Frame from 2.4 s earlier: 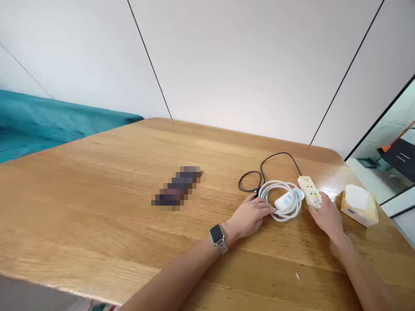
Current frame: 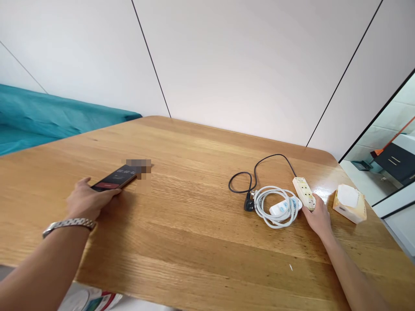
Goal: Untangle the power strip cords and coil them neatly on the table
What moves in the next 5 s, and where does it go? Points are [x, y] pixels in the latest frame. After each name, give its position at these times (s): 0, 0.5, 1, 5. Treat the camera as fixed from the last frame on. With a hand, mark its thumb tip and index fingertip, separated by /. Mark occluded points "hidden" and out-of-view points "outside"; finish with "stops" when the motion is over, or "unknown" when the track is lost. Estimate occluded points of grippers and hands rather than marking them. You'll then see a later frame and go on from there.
black smartphone: [119, 177] [107, 180] stops
cream power strip with black cord: [304, 193] [304, 192] [291, 193] [289, 193]
white power strip with white cord: [282, 208] [282, 208] [269, 204] [263, 205]
left hand: [120, 181]/[86, 178] [204, 177]/[192, 164] [258, 214]/[256, 194] unknown
right hand: [305, 205]/[312, 194] [305, 204]/[311, 194] [292, 207]/[297, 194] [289, 205]/[293, 194]

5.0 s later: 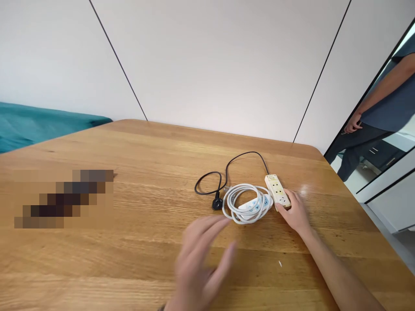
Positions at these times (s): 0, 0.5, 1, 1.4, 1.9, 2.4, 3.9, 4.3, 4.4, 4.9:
cream power strip with black cord: [278, 191] [302, 188] [320, 194] [319, 193] [325, 196] [326, 196] [317, 189] [337, 190] stops
white power strip with white cord: [252, 206] [266, 219] [262, 219] [264, 220] [264, 198] [252, 197] [252, 194] [259, 192] [258, 194] [264, 192]
right hand: [278, 203]/[281, 192] [308, 198]/[310, 190] [277, 208]/[280, 192] [252, 187]/[257, 187] [261, 157]/[264, 155] [307, 72]/[320, 76] [259, 206]/[260, 198] [298, 173]/[299, 176] [298, 180]/[300, 184] [300, 179]/[309, 187]

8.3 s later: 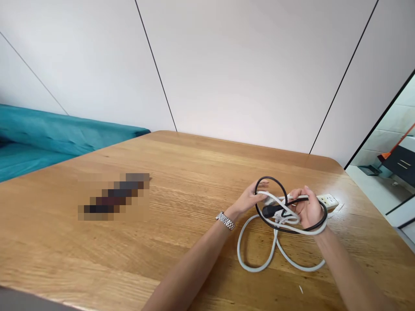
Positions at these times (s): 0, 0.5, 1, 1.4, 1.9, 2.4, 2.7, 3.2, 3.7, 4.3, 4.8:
cream power strip with black cord: [326, 202] [319, 203] [323, 201] [313, 192] [290, 192] [227, 160] [210, 158] [208, 150] [206, 150] [207, 149] [238, 160]
white power strip with white cord: [283, 214] [288, 205] [291, 204] [286, 199] [259, 197] [198, 179] [194, 177] [193, 166] [197, 164] [207, 161] [207, 161]
left hand: [271, 195]/[269, 186] [281, 252]/[288, 203] [292, 251]/[312, 229] [301, 243]/[314, 222] [298, 230]/[302, 210] [238, 170]/[233, 163] [227, 189]/[229, 176] [216, 177]/[220, 173] [230, 173]/[229, 171] [219, 169]/[217, 168] [235, 138]/[239, 133]

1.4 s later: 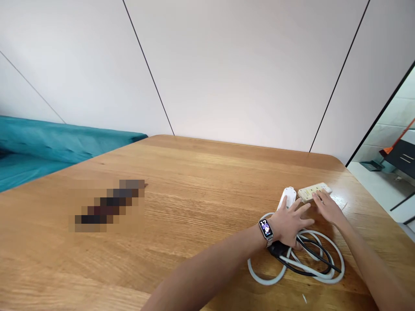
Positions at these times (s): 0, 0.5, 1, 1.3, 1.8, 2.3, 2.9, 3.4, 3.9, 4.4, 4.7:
cream power strip with black cord: [314, 192] [290, 193] [224, 162] [206, 161] [203, 153] [202, 153] [203, 152] [233, 163] [202, 156] [208, 155] [208, 156]
white power strip with white cord: [287, 200] [259, 199] [195, 184] [190, 181] [189, 170] [190, 169] [195, 167] stops
left hand: [303, 246]/[316, 224] [300, 233]/[304, 211] [236, 172]/[231, 165] [225, 192]/[227, 179] [214, 180]/[218, 176] [228, 176]/[227, 173] [216, 172]/[215, 171] [229, 140]/[234, 134] [288, 243]/[294, 240] [222, 198]/[224, 185] [210, 189]/[209, 184]
right hand: [312, 195]/[313, 193] [312, 199]/[302, 194] [332, 204]/[324, 209] [332, 204]/[325, 209] [332, 202]/[324, 209] [332, 203]/[324, 210] [329, 203]/[324, 210] [326, 205]/[324, 208] [282, 232]/[280, 216] [334, 203]/[327, 209] [319, 204]/[313, 213]

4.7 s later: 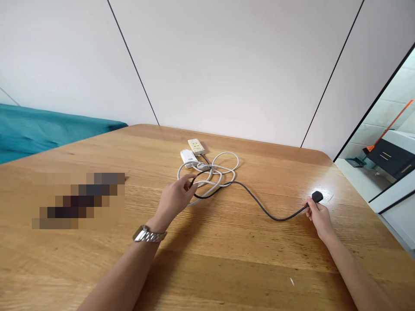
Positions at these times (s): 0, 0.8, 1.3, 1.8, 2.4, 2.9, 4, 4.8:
cream power strip with black cord: [196, 147] [211, 167] [255, 198] [213, 176] [227, 177] [239, 193] hidden hidden
white power strip with white cord: [189, 159] [189, 159] [189, 159] [189, 159] [189, 159] [189, 159] [167, 166] [144, 166]
left hand: [198, 183]/[197, 178] [189, 122]/[194, 124] [285, 123]/[281, 142] unknown
right hand: [307, 196]/[302, 205] [286, 192]/[290, 202] [262, 155]/[263, 155] [258, 157]/[260, 168] [227, 211]/[233, 207] [250, 212]/[247, 211] unknown

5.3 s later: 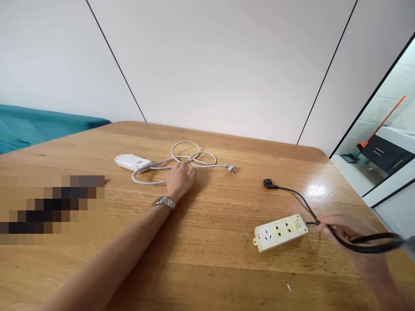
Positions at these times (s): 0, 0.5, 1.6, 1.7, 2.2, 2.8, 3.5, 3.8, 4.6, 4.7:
cream power strip with black cord: [281, 232] [266, 226] [252, 222] [251, 221] [262, 219] [199, 256] [230, 240] [239, 242] [236, 244] [234, 243]
left hand: [195, 168]/[190, 161] [273, 223]/[277, 195] outside [266, 309]/outside [285, 223]/[283, 221] [258, 149]/[263, 144] [213, 142]/[216, 143] [231, 144]/[232, 153] [164, 126]/[172, 162] [152, 122]/[156, 153]
right hand: [324, 229]/[320, 228] [260, 208]/[269, 213] [311, 193]/[308, 193] [296, 191]/[302, 198] [293, 178]/[297, 176] [258, 205]/[265, 201] [334, 172]/[340, 180] [289, 192]/[293, 174] [292, 213]/[292, 219] [299, 200]/[304, 210]

